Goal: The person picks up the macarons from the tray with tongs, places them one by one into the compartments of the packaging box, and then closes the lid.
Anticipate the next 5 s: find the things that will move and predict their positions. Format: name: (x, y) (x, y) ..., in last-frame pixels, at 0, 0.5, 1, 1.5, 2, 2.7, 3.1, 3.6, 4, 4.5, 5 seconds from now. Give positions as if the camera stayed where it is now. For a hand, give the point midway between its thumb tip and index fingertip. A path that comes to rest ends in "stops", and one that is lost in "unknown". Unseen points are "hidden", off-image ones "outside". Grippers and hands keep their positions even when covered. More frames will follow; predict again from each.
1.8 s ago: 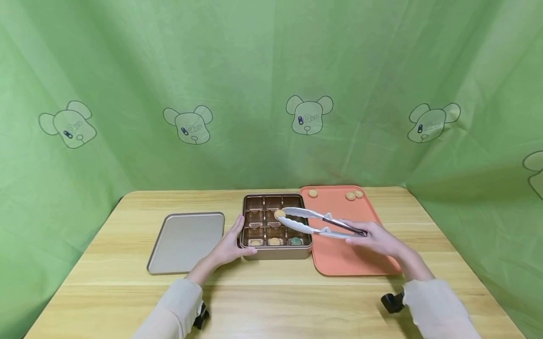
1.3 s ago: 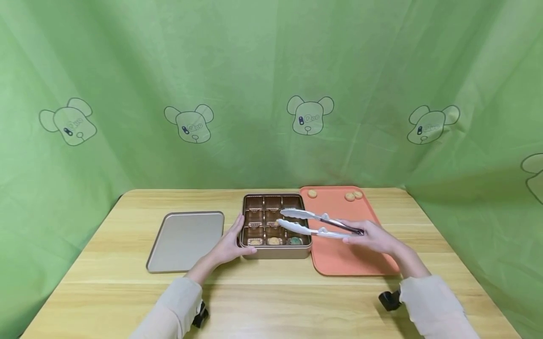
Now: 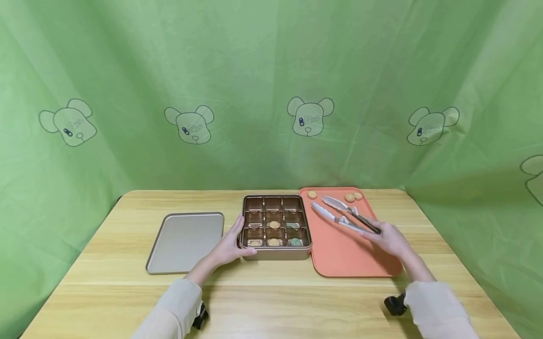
metal tongs with white tips: (349, 217) (347, 214) (343, 211) (342, 210) (343, 211) (341, 211) stops
right hand: (374, 223) (371, 220) (365, 217) (364, 216) (365, 219) (359, 220) (359, 218) (357, 217) (355, 217) (359, 215) (360, 217)

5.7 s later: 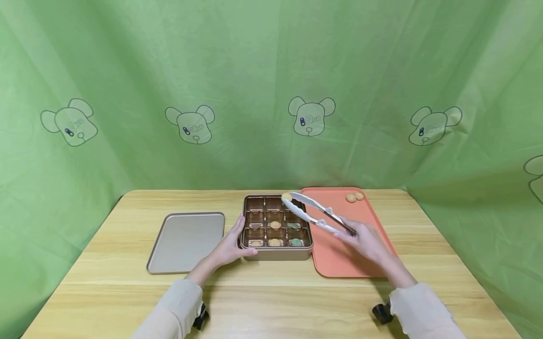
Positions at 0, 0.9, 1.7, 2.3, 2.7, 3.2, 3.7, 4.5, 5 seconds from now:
metal tongs with white tips: (325, 217) (302, 223) (314, 218) (344, 211) (362, 213) (376, 217) (376, 218) (366, 216) (362, 216)
round tan macaron: (287, 197) (260, 214) (257, 225) stops
round tan macaron: (350, 198) (350, 198) (350, 198) (350, 198) (350, 198) (350, 198) (351, 198) (343, 199) (337, 200)
right hand: (348, 223) (326, 227) (337, 223) (366, 218) (382, 221) (395, 226) (394, 228) (385, 223) (382, 225)

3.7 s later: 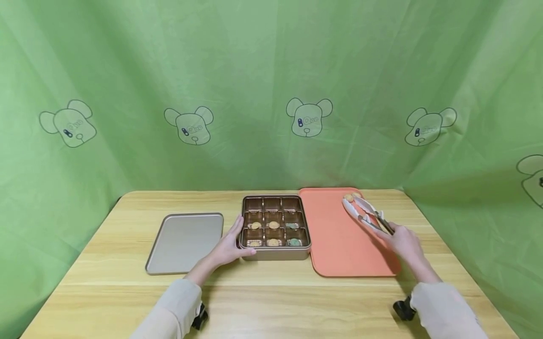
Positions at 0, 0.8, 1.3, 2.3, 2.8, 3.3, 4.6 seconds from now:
metal tongs with white tips: (373, 218) (363, 215) (359, 216) (348, 212) (338, 211) (326, 214) (306, 217)
round tan macaron: (349, 198) (341, 199) (335, 200) (318, 192) (306, 192) (292, 194) (272, 210)
right hand: (391, 227) (382, 223) (379, 224) (368, 220) (360, 218) (348, 220) (327, 221)

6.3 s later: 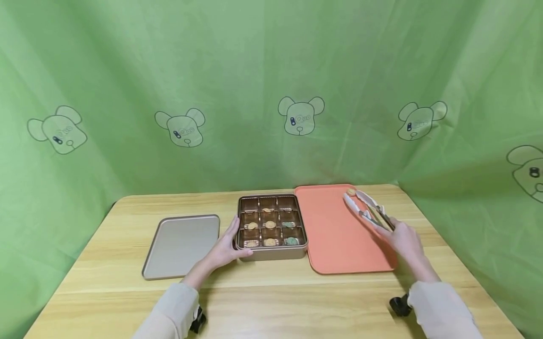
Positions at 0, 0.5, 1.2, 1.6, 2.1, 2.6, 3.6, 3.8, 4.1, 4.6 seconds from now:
metal tongs with white tips: (373, 213) (373, 210) (368, 209) (365, 208) (365, 207) (365, 208) (343, 207) (333, 207) (313, 208) (289, 213)
round tan macaron: (351, 192) (351, 192) (349, 191) (347, 192) (346, 191) (345, 192) (315, 187) (303, 187) (281, 191) (259, 199)
right hand: (393, 220) (390, 219) (385, 220) (383, 218) (381, 216) (382, 216) (363, 213) (354, 213) (335, 215) (313, 219)

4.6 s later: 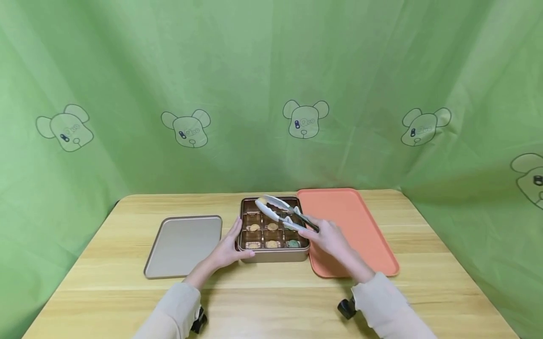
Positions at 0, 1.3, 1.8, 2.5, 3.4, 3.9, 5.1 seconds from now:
metal tongs with white tips: (292, 216) (297, 210) (329, 204) (362, 206) (394, 214) (404, 220) (403, 226)
round tan macaron: (262, 201) (252, 213) stops
right hand: (315, 221) (318, 216) (347, 215) (379, 219) (409, 234) (420, 240) (422, 239)

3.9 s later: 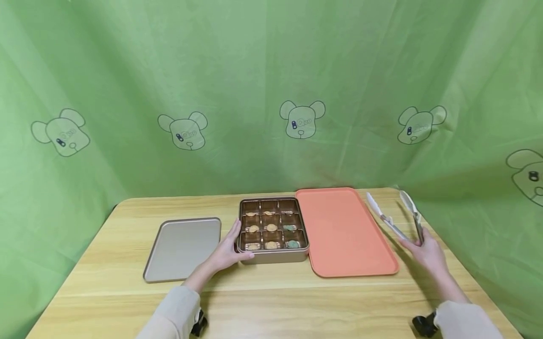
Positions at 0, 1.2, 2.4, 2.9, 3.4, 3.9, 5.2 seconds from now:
left hand: (261, 235) (260, 235) (261, 235) (260, 236) (261, 235) (250, 237) (179, 238)
right hand: (418, 238) (420, 237) (419, 228) (395, 220) (367, 224) (347, 228) (303, 231)

